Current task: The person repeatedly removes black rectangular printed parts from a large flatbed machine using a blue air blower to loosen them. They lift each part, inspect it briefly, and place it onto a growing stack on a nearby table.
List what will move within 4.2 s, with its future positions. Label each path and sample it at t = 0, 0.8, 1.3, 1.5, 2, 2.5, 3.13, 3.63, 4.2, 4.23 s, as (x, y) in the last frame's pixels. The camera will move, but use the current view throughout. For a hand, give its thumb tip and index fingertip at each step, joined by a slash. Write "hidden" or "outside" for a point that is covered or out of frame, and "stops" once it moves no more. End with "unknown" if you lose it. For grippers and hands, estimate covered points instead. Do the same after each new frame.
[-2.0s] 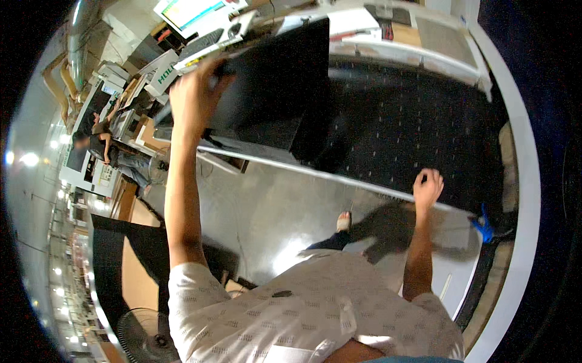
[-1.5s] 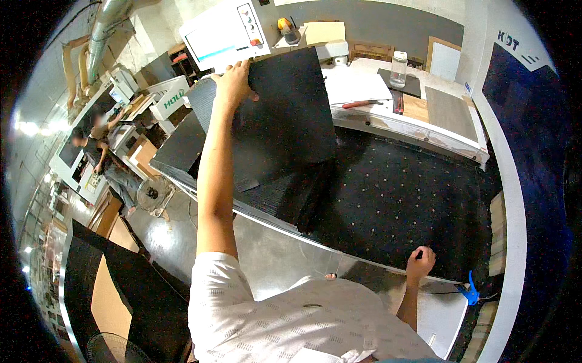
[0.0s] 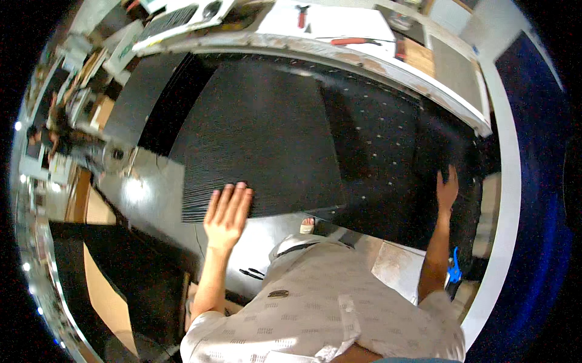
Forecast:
black wood-grain panel: (261, 141) (456, 151) (456, 163) (451, 165) (451, 161) (454, 159) (457, 158) (461, 174) (462, 154) (463, 154)
black wood-grain panel: (444, 152) (418, 202) (424, 273) (430, 286) (435, 275) (430, 270) (436, 262) (445, 266) (445, 245) (445, 244)
left hand: (240, 201)/(245, 187) (458, 148)/(465, 140) (447, 197)/(459, 179) (441, 210)/(445, 187) (441, 198)/(446, 175) (450, 190)/(451, 163) (455, 193)/(456, 167) (459, 198)/(462, 175) (454, 182)/(456, 158) (455, 182)/(456, 158)
right hand: (438, 175)/(449, 168) (400, 253)/(410, 238) (400, 322)/(404, 306) (411, 331)/(414, 315) (422, 312)/(434, 308) (434, 308)/(441, 307) (439, 303)/(445, 302) (433, 302)/(438, 301) (421, 268)/(422, 264) (421, 267)/(422, 264)

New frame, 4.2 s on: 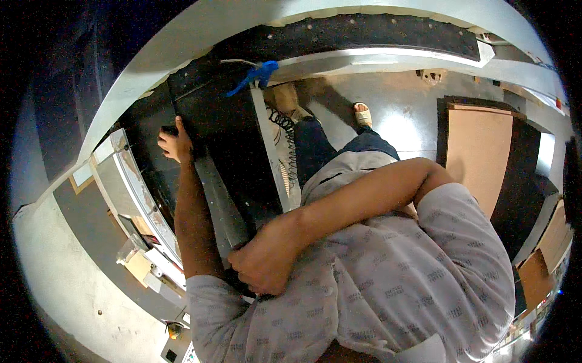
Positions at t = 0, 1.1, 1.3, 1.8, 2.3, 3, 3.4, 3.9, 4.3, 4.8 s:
black wood-grain panel: (151, 123) (157, 140) (157, 140) (157, 140) (157, 140) hidden hidden hidden hidden hidden
black wood-grain panel: (225, 195) (238, 210) (234, 217) (261, 215) (282, 221) (253, 214) (256, 225) (253, 228) (260, 220) (269, 207)
blue air blow gun: (260, 74) (260, 74) (260, 74) (260, 74) (260, 74) (260, 74) (252, 73) (274, 247) (238, 216) (293, 139)
left hand: (178, 117)/(160, 131) (227, 194)/(214, 172) (282, 233)/(258, 217) (313, 224)/(302, 211) (325, 228)/(312, 217) (306, 223)/(285, 213) (324, 237)/(302, 241) (298, 243)/(285, 248) (304, 242)/(289, 246) (304, 251)/(291, 252)
right hand: (261, 276)/(259, 269) (284, 236)/(287, 227) (290, 227)/(290, 220) (526, 79)/(532, 78) unknown

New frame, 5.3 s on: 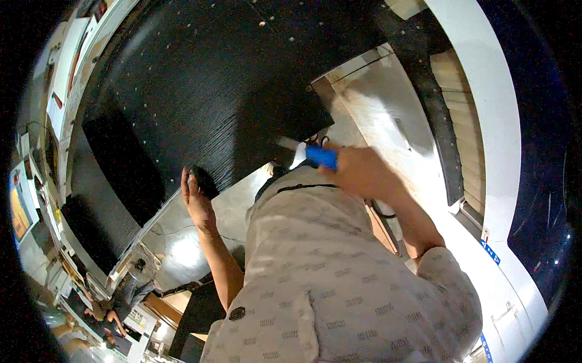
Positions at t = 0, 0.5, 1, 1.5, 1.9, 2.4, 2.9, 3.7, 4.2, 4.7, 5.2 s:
black wood-grain panel: (236, 113) (233, 104) (178, 112) (115, 221) (123, 221) (126, 218) (98, 225) (115, 222) (91, 251) (85, 248) (86, 258)
blue air blow gun: (321, 157) (396, 54) stops
left hand: (194, 177)/(187, 166) (198, 169)/(192, 166) (152, 239)/(150, 223) (166, 290)/(159, 277) (174, 291)/(170, 279) (179, 292)/(174, 282) (185, 289)/(177, 279) (182, 278)/(171, 263) (148, 308)/(132, 291) (161, 301)/(156, 289) (136, 254)/(128, 256)
right hand: (329, 166)/(331, 148) (388, 54)/(401, 62) (337, 51)/(321, 21) (92, 220)/(103, 209) (95, 203)/(111, 206) (90, 192)/(105, 186) (113, 163)/(137, 153) (169, 97)/(153, 67) (74, 204)/(68, 173) (84, 230)/(76, 205) (73, 233)/(78, 232)

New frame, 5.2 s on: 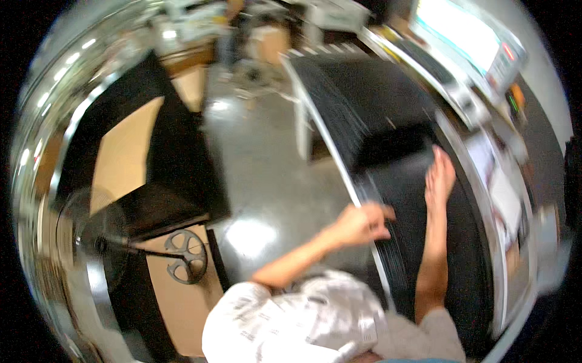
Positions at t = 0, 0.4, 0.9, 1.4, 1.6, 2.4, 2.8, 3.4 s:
black wood-grain panel: hidden hidden hidden (478, 327) (473, 325) (449, 325) (444, 330) (437, 339)
black wood-grain panel: (423, 227) (428, 227) (420, 283) (489, 227) (483, 200) (481, 197) (467, 203) (510, 232)
left hand: (383, 236)/(386, 222) (383, 237)/(409, 215) (364, 288)/(388, 283) (499, 198)/(528, 183) (498, 176)/(521, 149) (500, 170)/(518, 143) (503, 167)/(520, 137) (550, 233)/(548, 198)
right hand: (443, 156)/(434, 156) (480, 321)/(468, 328) (417, 340)/(410, 344) (457, 325)/(465, 322) (457, 328)/(464, 329) (414, 333)/(429, 334) (398, 350)/(426, 346) (394, 360)/(413, 351)

